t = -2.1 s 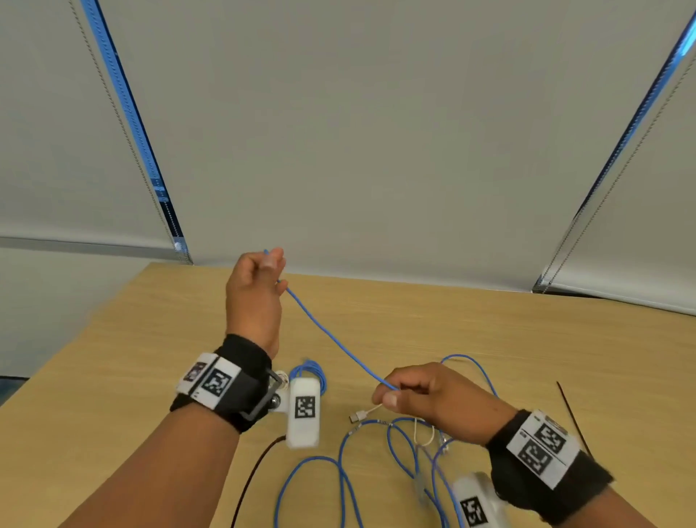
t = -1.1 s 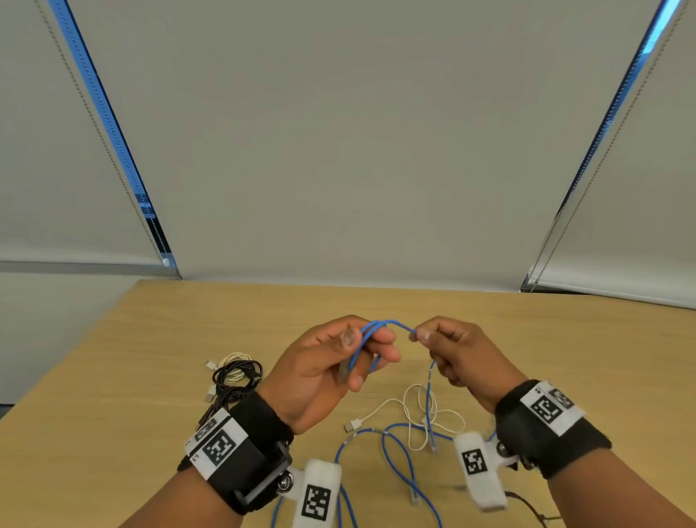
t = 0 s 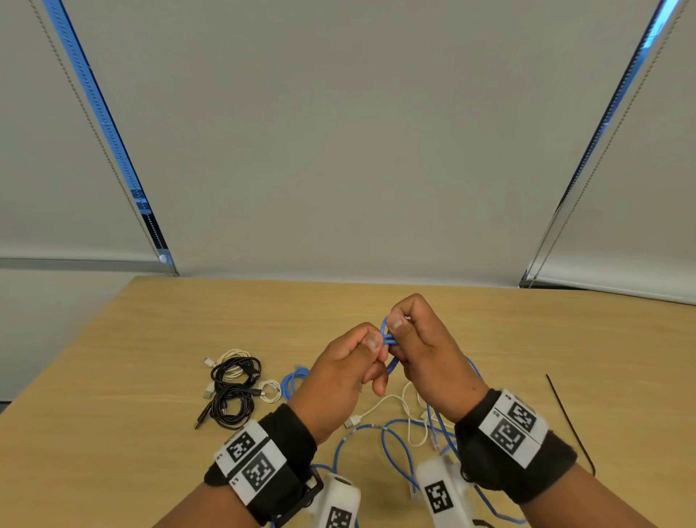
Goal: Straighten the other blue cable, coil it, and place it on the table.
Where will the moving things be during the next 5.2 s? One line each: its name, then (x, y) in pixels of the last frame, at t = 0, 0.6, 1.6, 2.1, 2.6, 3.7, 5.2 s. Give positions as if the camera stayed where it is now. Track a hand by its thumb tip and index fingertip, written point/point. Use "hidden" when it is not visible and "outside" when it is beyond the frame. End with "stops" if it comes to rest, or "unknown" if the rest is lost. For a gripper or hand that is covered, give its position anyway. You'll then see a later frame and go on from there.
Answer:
blue ethernet cable: (388, 341) (350, 377) (364, 337) (333, 353) (388, 325) (383, 353) (371, 355)
left hand: (374, 332)/(382, 362) (323, 307)/(329, 322) (336, 320)/(348, 343) (310, 287)/(320, 297) (369, 317)/(386, 337) (363, 343)/(368, 370) (351, 337)/(366, 354)
right hand: (390, 317)/(391, 332) (353, 409)/(347, 410) (385, 337)/(382, 352) (354, 389)/(357, 401) (400, 295)/(387, 317) (371, 349)/(386, 348) (375, 360)/(377, 358)

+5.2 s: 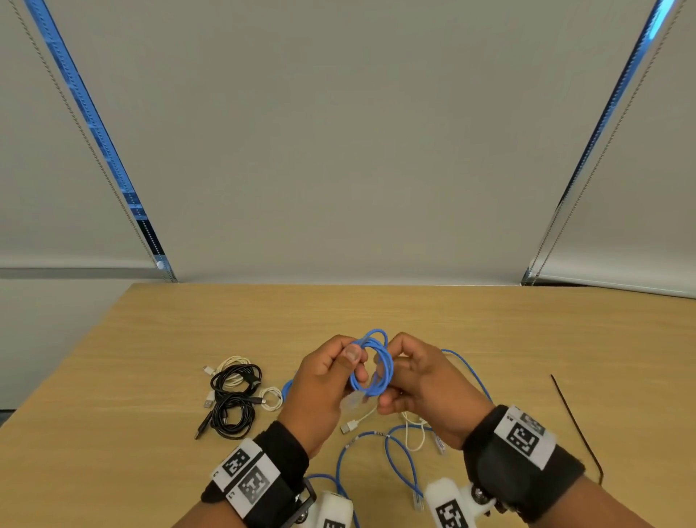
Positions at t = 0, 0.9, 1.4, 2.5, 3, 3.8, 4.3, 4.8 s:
blue ethernet cable: (372, 365) (355, 374) (366, 393) (367, 397) (367, 388) (368, 375) (369, 383) (383, 379)
left hand: (352, 346)/(367, 364) (350, 377)/(349, 337) (379, 388)/(381, 365) (366, 356)/(374, 373) (362, 350)/(378, 354) (359, 343)/(372, 343) (351, 350)/(372, 357) (359, 350)/(377, 352)
right hand: (377, 369)/(378, 368) (393, 369)/(370, 369) (392, 360)/(374, 363) (376, 355)/(393, 388) (390, 361)/(388, 376) (363, 373)/(379, 366) (383, 366)/(380, 368) (375, 385)/(384, 383)

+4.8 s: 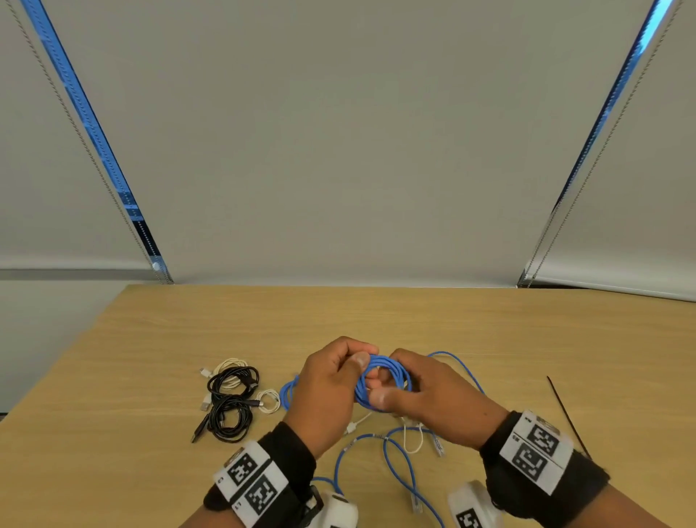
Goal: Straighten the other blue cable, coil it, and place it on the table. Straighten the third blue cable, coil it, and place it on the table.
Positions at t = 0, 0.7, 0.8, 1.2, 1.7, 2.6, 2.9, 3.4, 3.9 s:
blue ethernet cable: (384, 382) (349, 391) (333, 389) (260, 401) (259, 410) stops
blue ethernet cable: (385, 449) (385, 449) (385, 449) (341, 491) (363, 420) (389, 397) (399, 399) (385, 405) (396, 406)
left hand: (358, 353)/(376, 354) (337, 386)/(342, 377) (321, 382)/(321, 366) (247, 387)/(253, 380) (334, 433)/(339, 410) (379, 368)/(378, 366) (407, 386)/(409, 389) (334, 349)/(352, 340) (362, 351)/(375, 335)
right hand: (375, 388)/(383, 386) (353, 398)/(350, 390) (343, 397)/(335, 391) (339, 487)/(340, 470) (378, 375)/(380, 369) (397, 353)/(398, 335) (401, 329)/(410, 314) (427, 339)/(424, 334) (368, 381)/(367, 338)

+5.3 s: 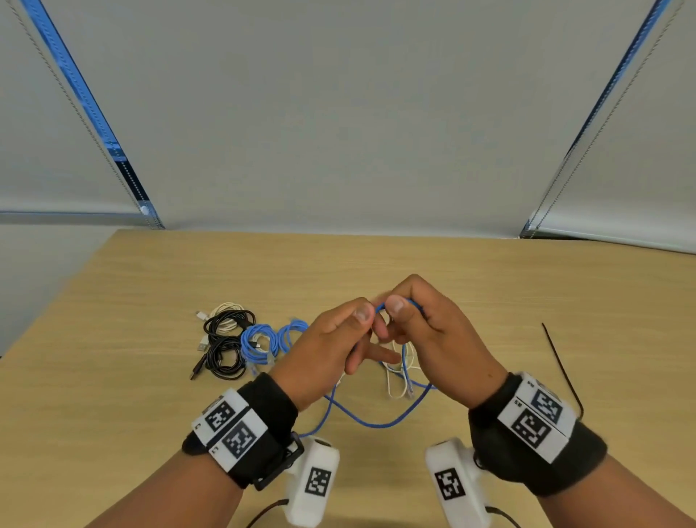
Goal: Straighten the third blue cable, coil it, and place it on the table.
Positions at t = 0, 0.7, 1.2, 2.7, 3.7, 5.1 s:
blue ethernet cable: (381, 381) (393, 337) (390, 327) (380, 330) (329, 281) (320, 263)
left hand: (366, 304)/(382, 336) (335, 265)/(350, 300) (354, 300)/(362, 326) (360, 304)/(364, 332) (274, 237)/(299, 256) (277, 228)/(304, 249)
right hand: (391, 301)/(388, 320) (383, 323)/(388, 345) (366, 328)/(365, 344) (368, 318)/(375, 334) (368, 358)/(369, 362) (378, 319)/(368, 337)

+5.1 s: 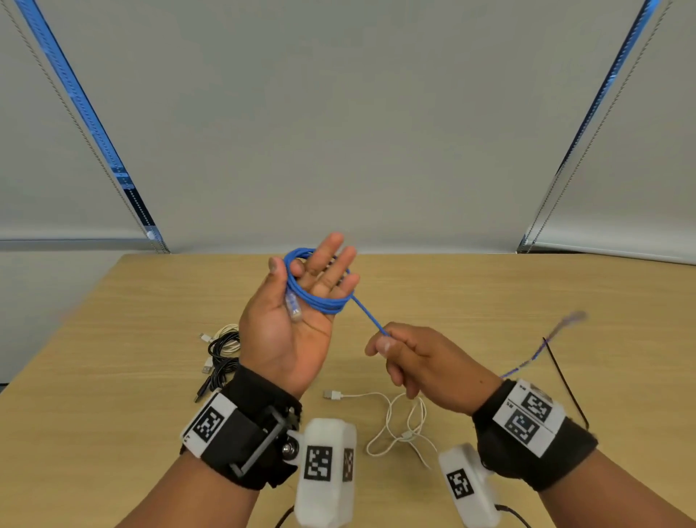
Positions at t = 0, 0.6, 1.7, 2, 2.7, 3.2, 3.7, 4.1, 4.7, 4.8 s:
blue ethernet cable: (322, 285) (379, 347) (383, 326) (381, 324) (330, 303) (358, 303) (378, 318) (380, 312) (356, 339) (355, 352)
left hand: (280, 254)/(307, 273) (373, 319)/(381, 350) (354, 306)/(362, 326) (359, 308)/(370, 329) (297, 292)/(312, 304) (326, 296)/(343, 308) (349, 306)/(363, 320) (353, 300)/(365, 318) (343, 311)/(347, 333) (341, 315)/(346, 341)
right hand: (379, 338)/(369, 357) (394, 317)/(393, 326) (409, 327)/(400, 329) (388, 339)/(372, 326) (393, 363)/(401, 378) (399, 335)/(393, 335) (373, 339)/(369, 316) (380, 337)/(376, 331) (381, 326)/(368, 327) (398, 303)/(388, 306)

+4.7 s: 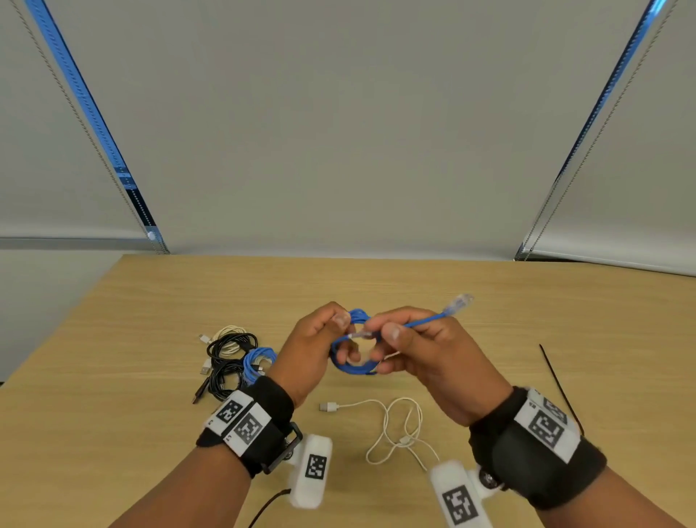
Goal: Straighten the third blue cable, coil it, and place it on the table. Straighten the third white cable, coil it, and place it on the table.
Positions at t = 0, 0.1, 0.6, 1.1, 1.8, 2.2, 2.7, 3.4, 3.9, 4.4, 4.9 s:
blue ethernet cable: (357, 342) (357, 354) (351, 357) (376, 349) (349, 321) (362, 329) (356, 334) (265, 355) (257, 352) stops
white USB cable: (399, 431) (399, 431) (399, 431) (399, 431) (399, 431) (399, 431) (399, 431) (385, 430) (372, 427) (375, 344) (394, 344)
left hand: (344, 314)/(348, 336) (341, 319)/(346, 344) (352, 331)/(358, 351) (365, 328)/(366, 348) (334, 306)/(342, 329) (341, 320)/(348, 327) (342, 334)/(340, 339) (242, 355)/(242, 343) (333, 381)/(337, 366) (310, 314)/(328, 328) (246, 280)/(262, 283)
right hand: (381, 329)/(369, 330) (399, 307)/(389, 310) (471, 281)/(434, 299) (403, 333)/(407, 320) (392, 355)/(374, 337) (398, 342)/(387, 349) (387, 350)/(380, 337) (371, 400)/(366, 386) (371, 384)/(370, 386) (399, 374)/(394, 380) (436, 371)/(417, 368)

